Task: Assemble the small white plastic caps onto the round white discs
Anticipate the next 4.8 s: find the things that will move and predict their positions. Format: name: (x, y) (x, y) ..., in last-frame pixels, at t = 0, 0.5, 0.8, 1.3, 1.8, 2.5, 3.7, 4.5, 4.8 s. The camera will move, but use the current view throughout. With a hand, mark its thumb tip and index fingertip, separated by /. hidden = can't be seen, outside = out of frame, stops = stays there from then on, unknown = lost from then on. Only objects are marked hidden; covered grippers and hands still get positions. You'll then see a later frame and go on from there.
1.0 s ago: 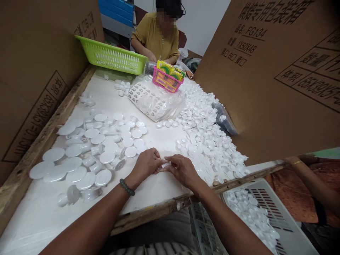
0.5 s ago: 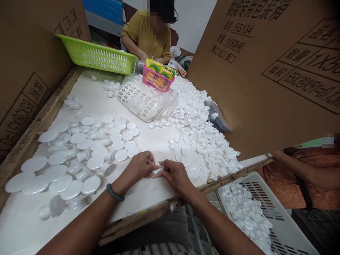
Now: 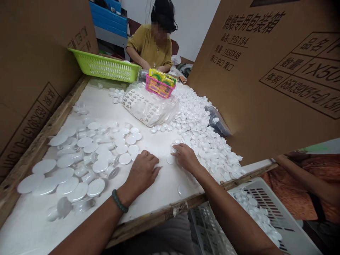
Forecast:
round white disc: (171, 160) (171, 160) (170, 160) (157, 155) (154, 154) (159, 168) (157, 166) (163, 174) (164, 175)
small white plastic cap: (173, 150) (174, 148) (169, 150) (159, 153) (157, 152) hidden hidden hidden hidden
left hand: (159, 166)/(159, 166) (164, 166)/(164, 154) (159, 164)/(160, 158) (154, 158)/(156, 151) (153, 157)/(155, 148) (163, 169)/(159, 168) (164, 170)/(158, 162) (166, 171)/(160, 165) (165, 171)/(160, 169)
right hand: (175, 153)/(173, 149) (173, 151)/(171, 143) (173, 154)/(172, 154) (163, 154)/(161, 158) (161, 154)/(160, 158) (165, 166)/(161, 161) (162, 173)/(159, 165) (163, 179)/(159, 169) (162, 178)/(162, 169)

